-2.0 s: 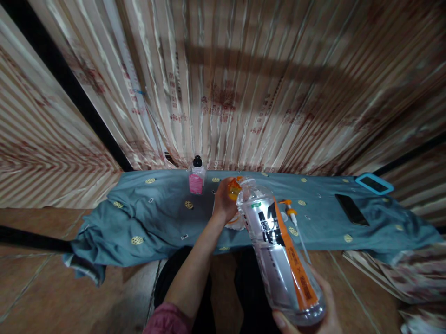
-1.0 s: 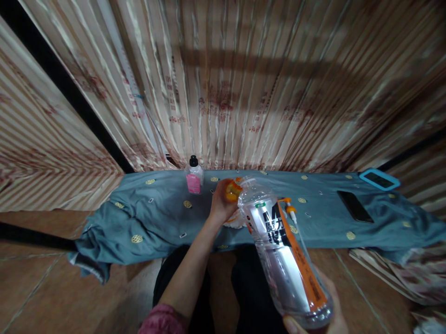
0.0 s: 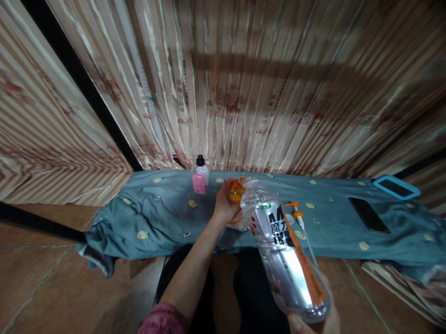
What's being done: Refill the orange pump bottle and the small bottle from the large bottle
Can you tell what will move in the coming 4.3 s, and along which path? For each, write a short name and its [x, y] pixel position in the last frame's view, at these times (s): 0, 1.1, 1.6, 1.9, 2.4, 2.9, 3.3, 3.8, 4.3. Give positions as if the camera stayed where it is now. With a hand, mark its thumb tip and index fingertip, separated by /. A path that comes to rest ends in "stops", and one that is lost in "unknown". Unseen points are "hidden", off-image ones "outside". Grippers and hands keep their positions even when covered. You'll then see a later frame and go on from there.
large clear bottle with silver and orange label: [284, 250] [280, 242] [299, 256] [303, 259] [292, 258] [292, 279] [288, 274] outside outside
left hand: [249, 196]/[239, 184] [250, 199]/[239, 181] [249, 201]/[237, 180] [248, 201]/[237, 178] [240, 196]/[225, 174] [315, 312]/[281, 226] [332, 315]/[280, 228] unknown
right hand: [291, 300]/[300, 262] [313, 300]/[291, 260] outside/[295, 270] outside/[294, 274] outside/[287, 272] [324, 323]/[270, 289] outside/[291, 282] outside outside

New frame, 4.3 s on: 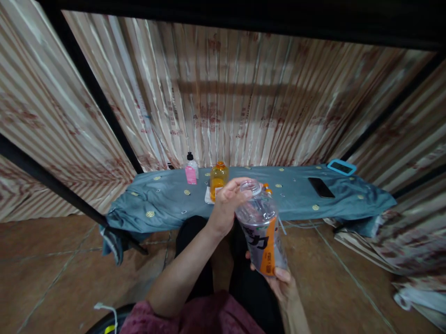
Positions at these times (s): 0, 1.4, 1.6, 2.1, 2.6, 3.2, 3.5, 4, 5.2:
large clear bottle with silver and orange label: [260, 229] [258, 225] [256, 224] [249, 221] [250, 221] [251, 222] [255, 218] [259, 209] [258, 204]
left hand: [255, 193]/[254, 184] [248, 188]/[253, 185] [246, 186]/[252, 184] [236, 185]/[239, 179] [245, 188]/[243, 181] [241, 182]/[246, 171] [237, 192]/[233, 176] [229, 179]/[217, 163] [224, 175]/[220, 166]
right hand: [277, 269]/[260, 250] [273, 257]/[255, 241] [272, 255]/[253, 240] [258, 259]/[260, 236] [280, 252]/[264, 236] [281, 259]/[243, 241] [275, 243]/[256, 227] [273, 228]/[268, 216] [270, 226]/[268, 211]

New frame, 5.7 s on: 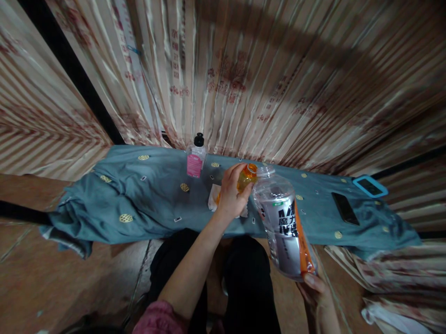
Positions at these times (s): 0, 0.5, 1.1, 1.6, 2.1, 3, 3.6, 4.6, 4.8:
large clear bottle with silver and orange label: [284, 225] [285, 224] [286, 224] [285, 224] [286, 224] [287, 226] [284, 229] [279, 235] [279, 235]
right hand: [303, 268]/[296, 237] [303, 270]/[297, 237] [303, 268]/[299, 235] [301, 269]/[298, 236] [303, 270]/[299, 235] [301, 270]/[302, 235] [289, 273]/[303, 239] [279, 274]/[300, 244] [277, 277]/[299, 246]

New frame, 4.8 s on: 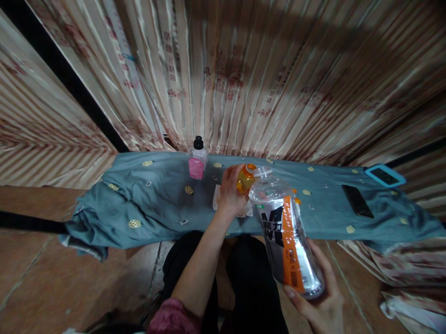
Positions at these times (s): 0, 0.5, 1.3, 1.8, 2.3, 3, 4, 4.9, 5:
large clear bottle with silver and orange label: [285, 234] [285, 237] [288, 238] [291, 238] [291, 238] [293, 238] [291, 236] [295, 237] [295, 237]
right hand: [284, 277]/[307, 245] [284, 279]/[308, 246] [292, 280]/[308, 246] [297, 280]/[310, 245] [298, 280]/[312, 246] [300, 280]/[314, 246] [296, 280]/[314, 244] [299, 280]/[316, 244] [300, 279]/[316, 244]

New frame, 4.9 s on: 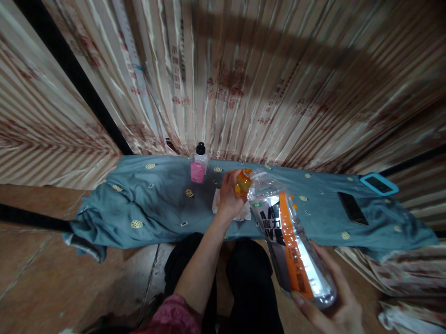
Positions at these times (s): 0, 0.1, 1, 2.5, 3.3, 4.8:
right hand: [293, 279]/[310, 247] [294, 279]/[310, 247] [294, 280]/[316, 247] [294, 282]/[317, 247] [295, 284]/[316, 248] [299, 284]/[321, 250]

